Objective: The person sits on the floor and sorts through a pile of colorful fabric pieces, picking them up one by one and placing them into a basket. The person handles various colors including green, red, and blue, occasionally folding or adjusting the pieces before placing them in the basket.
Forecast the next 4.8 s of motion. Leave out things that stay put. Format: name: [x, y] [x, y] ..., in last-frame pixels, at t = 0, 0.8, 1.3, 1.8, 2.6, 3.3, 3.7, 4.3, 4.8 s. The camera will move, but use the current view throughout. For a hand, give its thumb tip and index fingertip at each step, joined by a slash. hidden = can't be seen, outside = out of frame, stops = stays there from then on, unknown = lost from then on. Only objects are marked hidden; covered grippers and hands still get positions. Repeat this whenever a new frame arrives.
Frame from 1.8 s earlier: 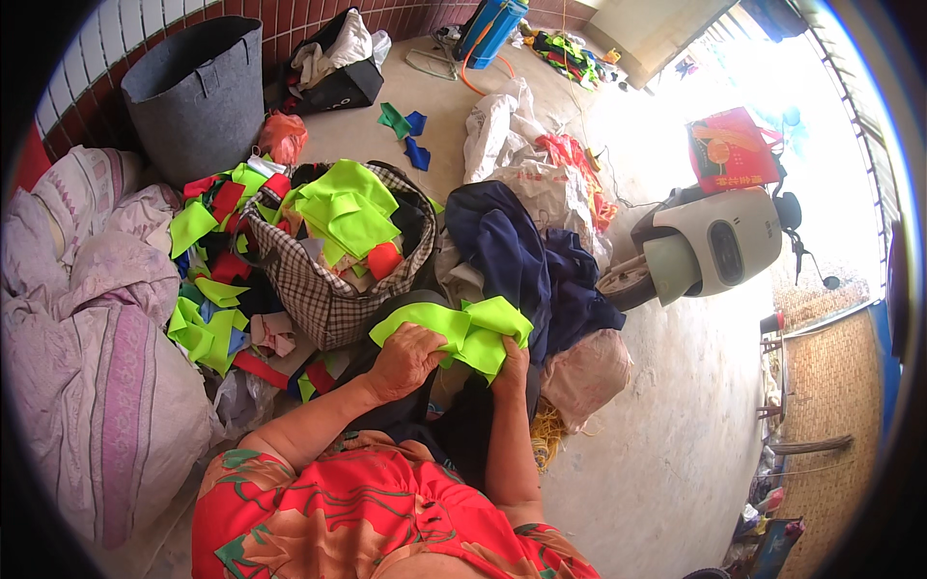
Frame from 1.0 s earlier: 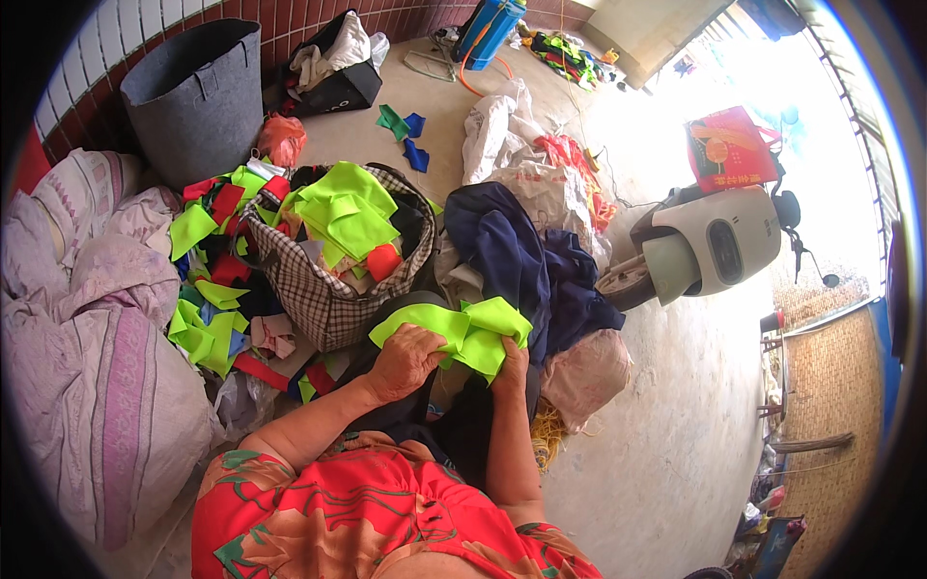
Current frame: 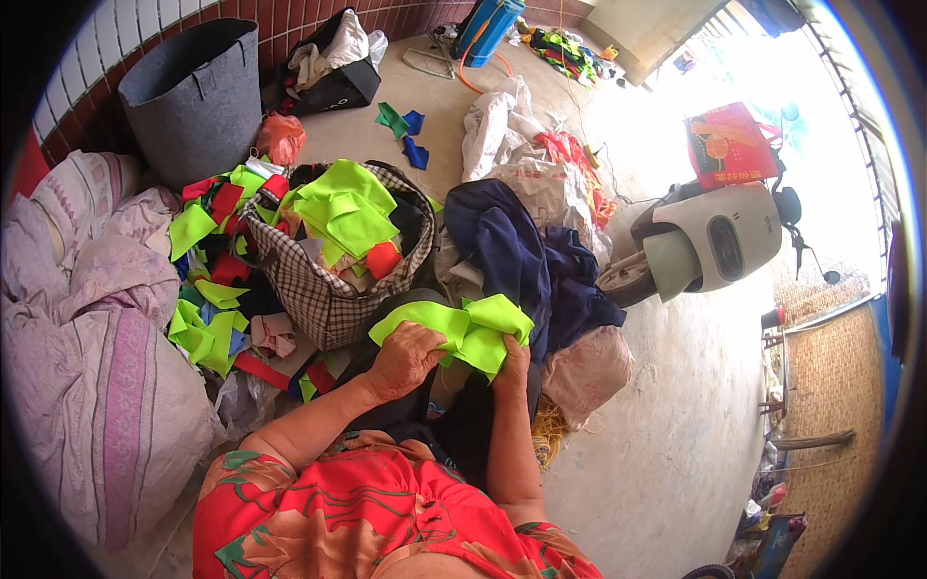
bunch of neon green fabric pieces: [461, 329] [460, 329] [461, 329] [462, 329] [462, 328] [467, 329] [470, 331] [475, 338] [481, 331]
right hand: [506, 328]/[507, 314] [504, 328]/[506, 315] [505, 329]/[506, 315] [505, 329]/[507, 315] [505, 328]/[506, 314] [509, 329]/[512, 313] [523, 332]/[519, 315] stops

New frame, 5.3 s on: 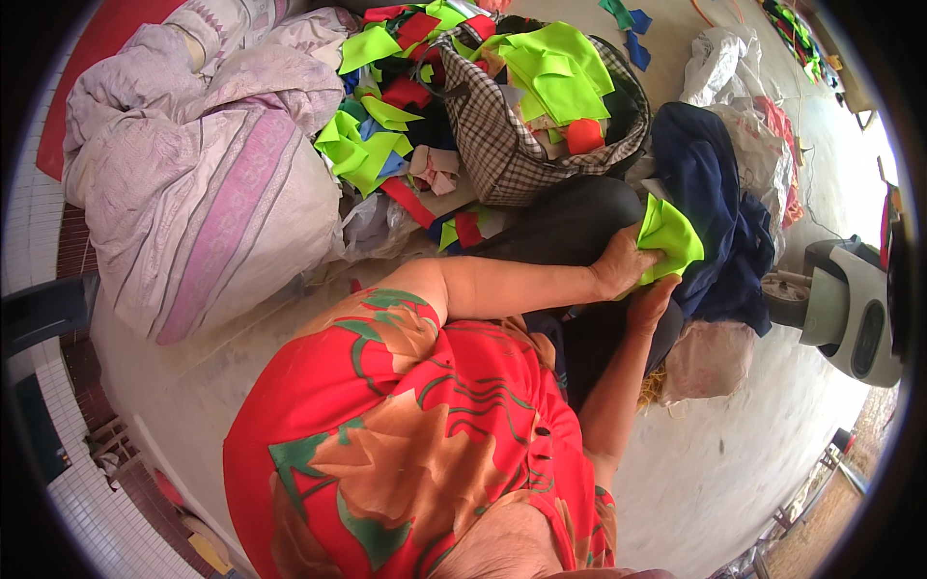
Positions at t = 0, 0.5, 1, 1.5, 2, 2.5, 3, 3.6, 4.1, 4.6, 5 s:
bunch of neon green fabric pieces: [669, 237] [611, 73] [526, 81] stops
neon green fabric scrap: [355, 149] [355, 149] [355, 149] [355, 149] [351, 140] [428, 56] [534, 63] stops
light blue cloth bunched with green scraps: hidden hidden hidden hidden hidden hidden [380, 157] [380, 157] [380, 149] [342, 113] [381, 81]
left hand: [669, 254]/[674, 231] [592, 67]/[599, 51] [436, 114]/[429, 102] [378, 158]/[343, 140] [366, 149]/[361, 145] [416, 54]/[420, 41] [470, 102]/[458, 87] [382, 136]/[373, 102] [362, 130]/[355, 121] [301, 68]/[306, 60] [293, 5]/outside
right hand: [685, 277]/[665, 245] [714, 283]/[692, 259] [697, 267]/[684, 258] [685, 261]/[678, 254] [679, 255]/[674, 253] [677, 255]/[672, 251] stops

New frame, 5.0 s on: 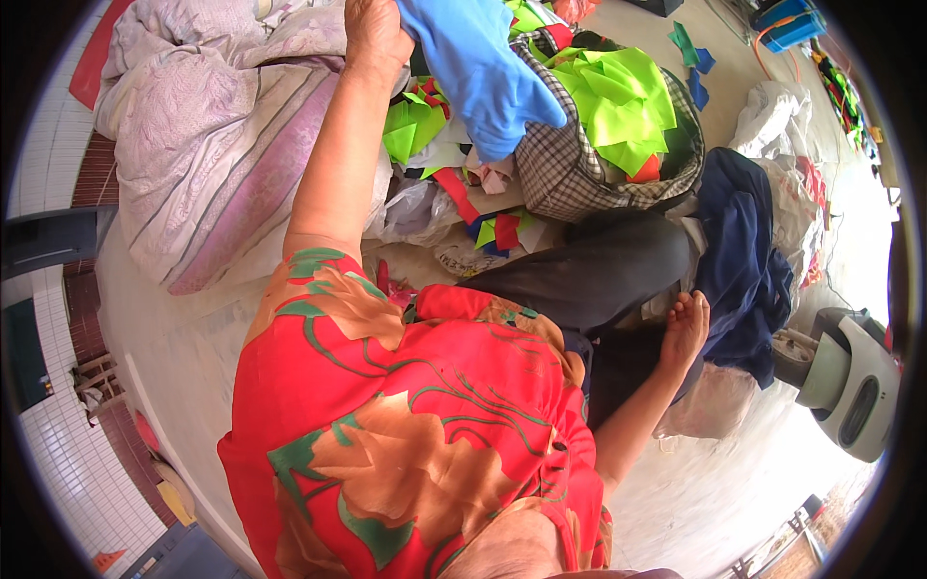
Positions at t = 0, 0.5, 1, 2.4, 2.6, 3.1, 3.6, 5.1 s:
light blue cloth bunched with green scraps: [478, 69] [609, 72] [649, 130] [635, 132] stops
bunch of neon green and white fabric: [413, 127] [413, 127] [413, 127] [409, 123] [407, 124] [409, 113] [445, 140] [544, 107]
left hand: outside outside [618, 60]/[620, 61] [414, 159]/[409, 146] [412, 152]/[401, 141] [397, 82]/[388, 76] [447, 125]/[445, 118] [492, 78]/[505, 68]
right hand: [700, 297]/[697, 291] [697, 294]/[694, 289] [695, 293]/[692, 289] [695, 294]/[690, 290] [694, 293]/[691, 288] [695, 292]/[691, 288] [694, 296]/[691, 291] [598, 179]/[616, 127]

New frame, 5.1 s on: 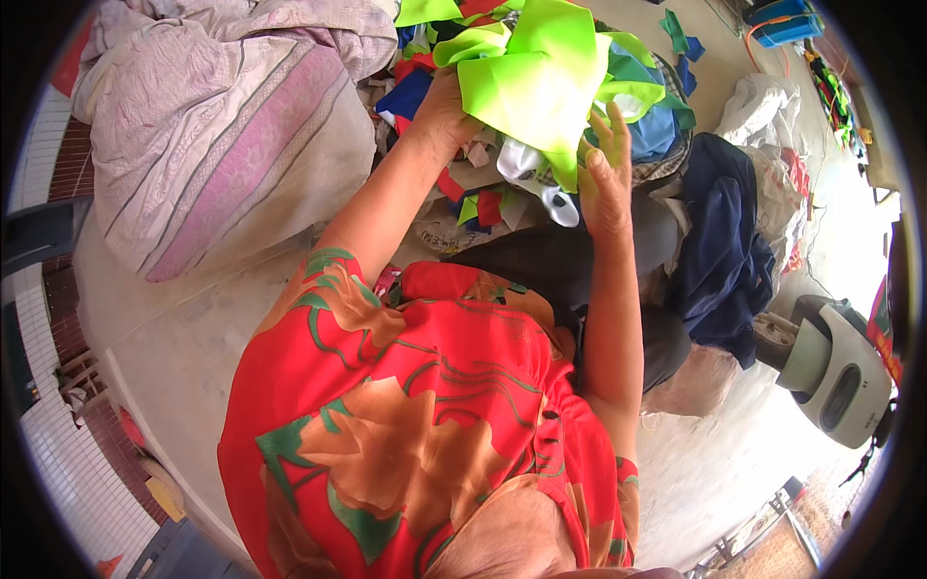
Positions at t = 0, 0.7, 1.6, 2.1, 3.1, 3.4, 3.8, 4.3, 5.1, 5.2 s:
bunch of neon green and white fabric: [539, 84] [573, 129] [573, 160] [613, 43] [626, 101] stops
bunch of neon green and red fabric: hidden [442, 113] [442, 113] [442, 113] [442, 113] [442, 113] [454, 114] [449, 106] [481, 78] [530, 122]
left hand: [485, 54]/[498, 44] [525, 91]/[538, 87] [575, 163]/[578, 133] [602, 10]/outside [436, 124]/[411, 98] [447, 121]/[422, 93] [442, 121]/[439, 112] [439, 102]/[450, 90] [454, 69]/[471, 50] [516, 104]/[529, 88]
right hand: [592, 156]/[608, 107] [610, 149]/[606, 130] [590, 156]/[590, 135] [637, 161]/[612, 151] [624, 159]/[610, 155] [614, 154]/[600, 152] [601, 146]/[587, 147] [587, 142]/[575, 146] [600, 128]/[567, 111] [610, 135]/[577, 108]

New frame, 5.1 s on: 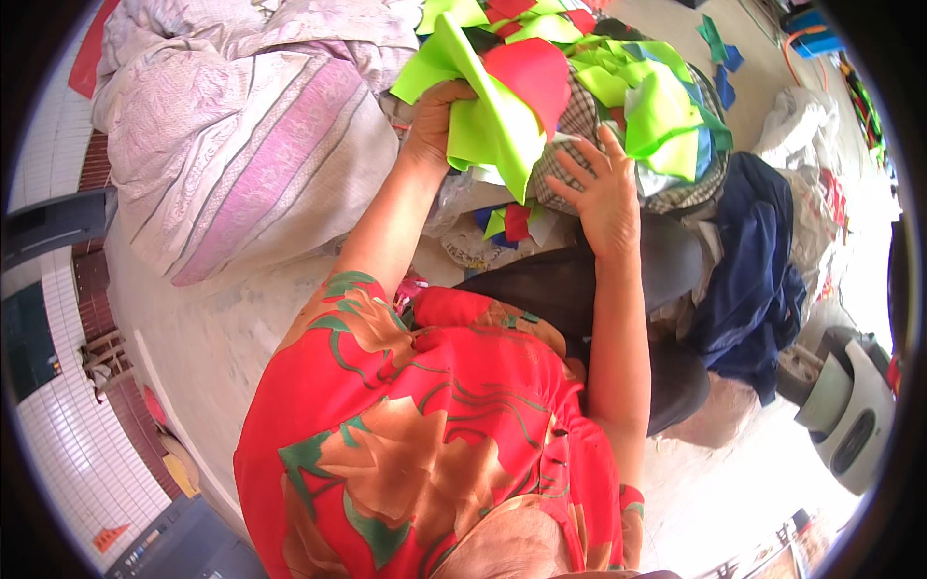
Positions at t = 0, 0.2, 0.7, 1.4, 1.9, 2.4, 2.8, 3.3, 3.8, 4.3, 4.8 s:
bunch of neon green and red fabric: [495, 104] [549, 153] [569, 154] [595, 179] [597, 170] [574, 91] hidden hidden hidden hidden hidden
small white fabric scrap: hidden hidden hidden hidden hidden hidden [543, 225] [543, 225] [543, 225] [539, 237] [506, 233]
left hand: [472, 87]/[491, 66] [540, 128]/[555, 108] [553, 124]/[560, 111] [566, 114]/[573, 116] [615, 180]/[612, 148] [601, 110]/[596, 88] [655, 11]/outside [530, 175]/[526, 169] [535, 249]/[524, 244] [545, 233]/[539, 232] [490, 243]/[485, 237]
right hand: [630, 158]/[598, 133] [640, 166]/[608, 131] [641, 165]/[639, 149] [635, 175]/[637, 148] [625, 172]/[613, 150] [658, 174]/[628, 154] [678, 186]/[642, 169] [684, 197]/[651, 179] [679, 195]/[647, 183] [670, 190]/[637, 181] [666, 181]/[643, 176]

